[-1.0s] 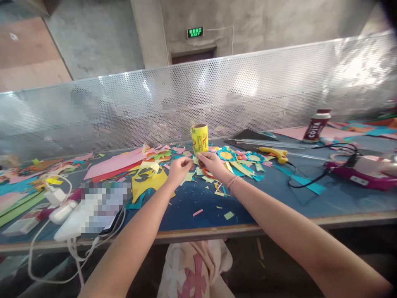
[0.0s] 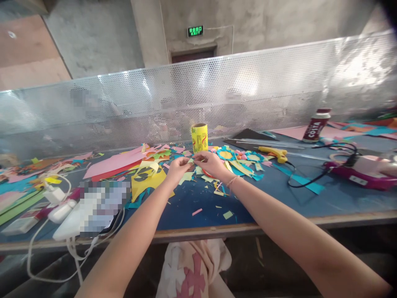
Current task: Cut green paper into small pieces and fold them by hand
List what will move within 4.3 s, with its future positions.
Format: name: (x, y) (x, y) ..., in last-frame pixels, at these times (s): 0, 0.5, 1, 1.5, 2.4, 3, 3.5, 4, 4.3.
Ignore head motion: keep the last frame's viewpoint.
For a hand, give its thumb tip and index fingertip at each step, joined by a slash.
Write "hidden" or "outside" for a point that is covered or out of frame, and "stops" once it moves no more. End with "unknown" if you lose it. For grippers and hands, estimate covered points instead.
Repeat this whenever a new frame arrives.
small light green paper piece: (192, 161) (192, 163) (193, 163) (191, 161) (193, 159) (194, 160) (193, 159) (193, 159) (186, 166)
left hand: (194, 162)/(192, 162) (196, 165)/(194, 165) (197, 165)/(196, 165) (192, 161)/(191, 161) (194, 161)/(195, 160) (196, 160)/(194, 168) (193, 158)/(193, 167) (192, 157)/(191, 169) (183, 165)/(181, 165)
right hand: (195, 162)/(192, 158) (195, 162)/(193, 163) (195, 162)/(194, 165) (194, 165)/(191, 164) (193, 158)/(197, 166) (191, 161)/(197, 168) (191, 159)/(198, 167) (191, 158)/(198, 166) (192, 167)/(199, 173)

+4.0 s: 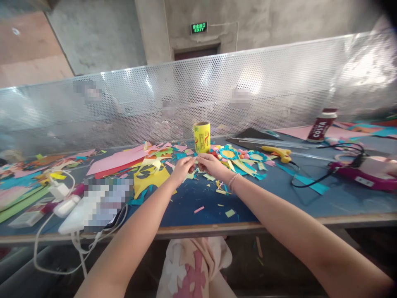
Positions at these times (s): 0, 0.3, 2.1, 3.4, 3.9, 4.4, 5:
red-handled scissors: hidden (210, 175) (209, 158) (204, 165) (203, 166) (206, 166) (211, 173)
small light green paper piece: (196, 157) (188, 165) stops
small light green paper piece: hidden hidden (177, 152) (181, 153) (183, 154) stops
left hand: (195, 156)/(194, 167) (185, 163)/(183, 164) (178, 156)/(175, 153) (182, 153)/(179, 151) (183, 154)/(180, 153) (183, 155)/(180, 154) (186, 157)/(182, 155)
right hand: (194, 157)/(200, 164) (194, 166)/(201, 171) (211, 163)/(215, 165) (192, 165)/(206, 169) (192, 165)/(204, 171) (195, 162)/(205, 168) (200, 159)/(199, 156)

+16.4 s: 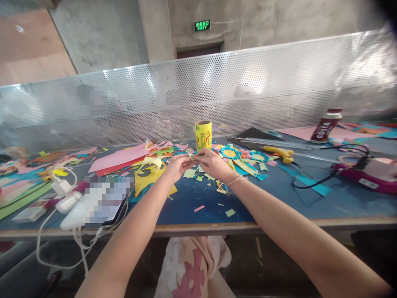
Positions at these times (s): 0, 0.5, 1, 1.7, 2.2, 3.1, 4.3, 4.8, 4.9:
right hand: (200, 160)/(190, 159) (200, 158)/(192, 156) (198, 159)/(199, 162) (197, 159)/(198, 163) (197, 158)/(198, 162) (201, 155)/(198, 153) stops

